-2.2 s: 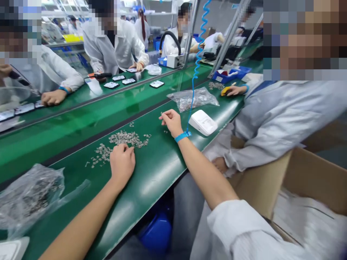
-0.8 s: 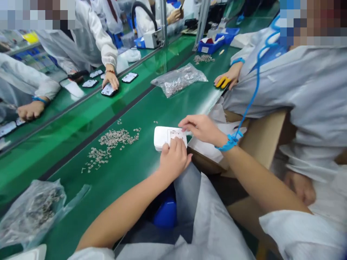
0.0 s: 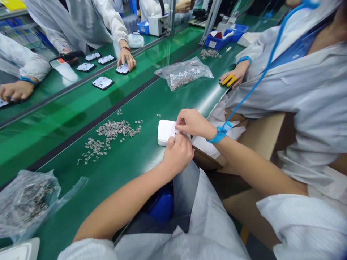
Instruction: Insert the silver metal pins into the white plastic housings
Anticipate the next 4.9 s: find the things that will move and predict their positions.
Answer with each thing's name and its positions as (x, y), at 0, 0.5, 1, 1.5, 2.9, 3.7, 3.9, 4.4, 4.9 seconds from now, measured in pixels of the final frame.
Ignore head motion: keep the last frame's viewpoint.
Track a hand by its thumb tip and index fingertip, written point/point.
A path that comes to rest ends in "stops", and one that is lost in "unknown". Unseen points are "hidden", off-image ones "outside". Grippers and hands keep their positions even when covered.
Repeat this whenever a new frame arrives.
white plastic housing: (173, 133) (174, 135) (179, 133) (179, 133) (164, 139) stops
left hand: (193, 150)/(186, 138) (191, 144)/(186, 138) (180, 133)/(176, 131) (179, 132)/(176, 132) (187, 152)/(179, 148) (189, 155)/(180, 148) (188, 154)/(180, 148) (191, 157)/(180, 150) (190, 153)/(181, 148)
right hand: (178, 127)/(179, 128) (182, 126)/(181, 127) (182, 130)/(178, 131) (182, 130)/(177, 131) (178, 127)/(174, 130) (172, 133)/(171, 134) (173, 132)/(172, 134) (173, 134)/(175, 130) (180, 138)/(173, 136)

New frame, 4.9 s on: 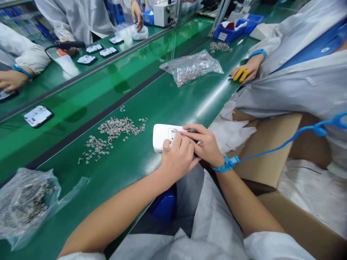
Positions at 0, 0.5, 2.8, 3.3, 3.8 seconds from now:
right hand: (187, 136)/(180, 134) (186, 135)/(180, 131) (123, 110)/(121, 110) (129, 104)/(129, 105) (108, 102)/(116, 102)

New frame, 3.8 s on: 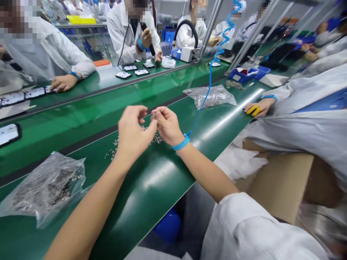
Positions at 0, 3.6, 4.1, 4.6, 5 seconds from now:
right hand: (155, 111)/(155, 112) (166, 112)/(164, 111) (167, 110)/(163, 108) (165, 112)/(159, 109) (166, 112)/(161, 109)

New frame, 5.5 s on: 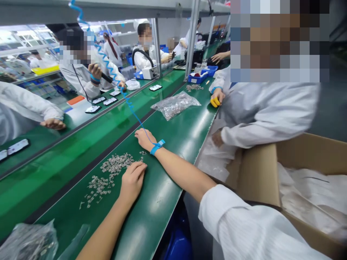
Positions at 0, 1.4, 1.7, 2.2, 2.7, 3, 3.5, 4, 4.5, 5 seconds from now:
right hand: (135, 135)/(134, 137) (134, 135)/(135, 135) (134, 135)/(135, 136) (134, 136)/(134, 138) (138, 144)/(138, 145) (140, 146)/(141, 148) (146, 152)/(148, 153) (150, 159)/(148, 162) (145, 161)/(144, 165) (146, 157)/(144, 160)

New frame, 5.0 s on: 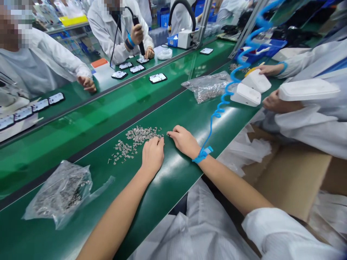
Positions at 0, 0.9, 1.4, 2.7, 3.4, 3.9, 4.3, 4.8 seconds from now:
left hand: (162, 143)/(163, 140) (161, 143)/(167, 141) (161, 143)/(166, 142) (162, 144)/(165, 144) (166, 145)/(165, 142) (164, 146)/(166, 143) (166, 147)/(168, 144) (166, 150)/(168, 147)
right hand: (171, 135)/(167, 137) (178, 130)/(175, 132) (178, 131)/(175, 132) (166, 145)/(164, 147) (164, 146)/(162, 146) (167, 146)/(162, 147) (169, 145)/(165, 147) (171, 149)/(165, 151)

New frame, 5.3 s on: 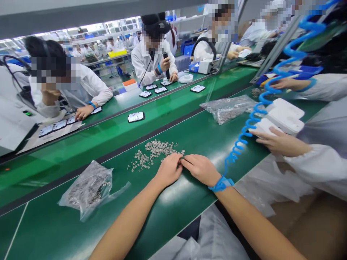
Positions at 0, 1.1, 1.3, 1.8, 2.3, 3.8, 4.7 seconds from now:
left hand: (179, 164)/(183, 160) (182, 159)/(184, 160) (184, 163)/(184, 164) (183, 162)/(184, 164) (182, 160)/(183, 162) (179, 155)/(180, 154) (183, 162)/(186, 162)
right hand: (184, 161)/(181, 162) (196, 149)/(192, 151) (197, 150)/(194, 152) (196, 151)/(194, 154) (194, 152)/(193, 151) (194, 150)/(195, 151) (194, 152)/(193, 154)

